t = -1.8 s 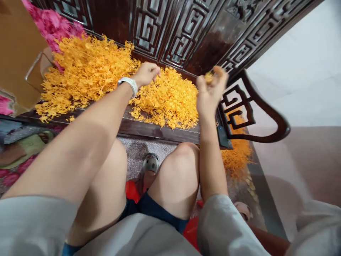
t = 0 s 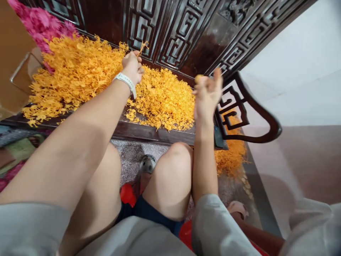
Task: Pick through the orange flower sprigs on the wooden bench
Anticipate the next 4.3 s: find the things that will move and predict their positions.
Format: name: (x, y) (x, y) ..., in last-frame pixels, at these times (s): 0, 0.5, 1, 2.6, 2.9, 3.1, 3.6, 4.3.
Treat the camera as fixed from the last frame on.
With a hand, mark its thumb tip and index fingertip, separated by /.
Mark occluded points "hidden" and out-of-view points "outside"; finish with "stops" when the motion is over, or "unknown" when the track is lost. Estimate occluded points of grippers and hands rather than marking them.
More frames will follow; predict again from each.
orange flower sprig: (143, 48) (159, 65) (192, 94) hidden hidden hidden hidden hidden
left hand: (134, 41)/(139, 55) (165, 52)/(166, 52) (179, 90)/(174, 88) (163, 80)/(156, 80) unknown
right hand: (209, 78)/(211, 70) (169, 85)/(167, 86) (199, 83)/(191, 81) (197, 81)/(189, 83) (185, 88)/(184, 79) (173, 90)/(175, 93) (246, 76)/(221, 80) (177, 86)/(175, 96)

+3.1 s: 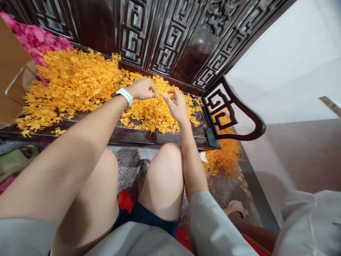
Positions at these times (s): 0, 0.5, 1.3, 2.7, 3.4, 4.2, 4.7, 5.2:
orange flower sprig: hidden hidden hidden hidden (150, 74) (143, 42) (156, 61) (173, 102)
left hand: (158, 97)/(152, 96) (153, 96)/(148, 96) (170, 92)/(166, 91) (146, 78)/(144, 82) (151, 75)/(148, 78) (144, 26)/(144, 50) (157, 52)/(156, 71) (162, 99)/(162, 98)
right hand: (163, 95)/(166, 97) (221, 81)/(203, 85) (166, 91)/(166, 100) (180, 102)/(164, 112) (154, 107)/(157, 117) (170, 93)/(176, 102) (169, 89)/(163, 94) (176, 88)/(172, 94)

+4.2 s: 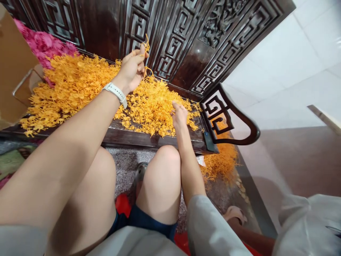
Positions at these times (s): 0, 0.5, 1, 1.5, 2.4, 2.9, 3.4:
orange flower sprig: (147, 51) (158, 69) (173, 106) hidden hidden hidden hidden
orange flower sprig: hidden hidden hidden hidden (152, 74) (155, 86) hidden
left hand: (149, 38)/(147, 58) (160, 61)/(157, 77) (162, 104)/(162, 102) (162, 91)/(162, 96) (153, 84)/(150, 88) (155, 94)/(153, 96) (136, 90)/(133, 92)
right hand: (171, 98)/(175, 107) (170, 94)/(163, 99) (176, 94)/(172, 99) (177, 93)/(175, 99) (181, 92)/(181, 96) (180, 94)/(176, 97) (175, 91)/(177, 85)

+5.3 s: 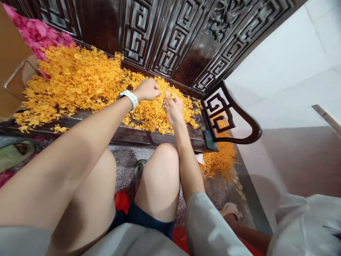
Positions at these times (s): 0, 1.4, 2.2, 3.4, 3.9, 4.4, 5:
left hand: (160, 93)/(157, 95) (152, 84)/(148, 89) (144, 74)/(142, 79) (129, 63)/(126, 69) (157, 93)/(159, 90) unknown
right hand: (165, 91)/(167, 91) (163, 93)/(163, 93) (157, 93)/(158, 95) (163, 95)/(161, 87) unknown

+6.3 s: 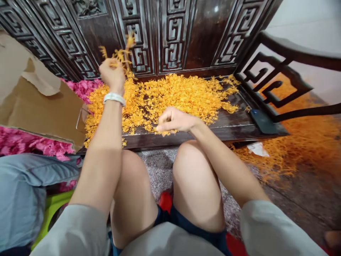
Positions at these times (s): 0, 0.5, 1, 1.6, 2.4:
orange flower sprig: hidden (128, 72) (123, 72) (137, 76) (124, 74)
right hand: (155, 128)/(165, 128) (160, 99)/(165, 86) (152, 114)/(161, 118) (155, 97)/(159, 88) (159, 96)/(167, 76)

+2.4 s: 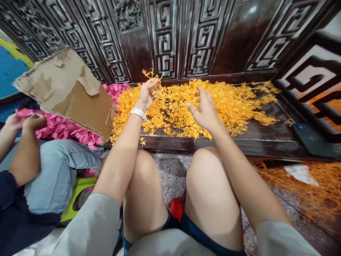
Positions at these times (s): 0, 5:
left hand: (159, 76)/(161, 81) (169, 103)/(162, 93)
right hand: (185, 101)/(194, 83) (173, 85)/(174, 85)

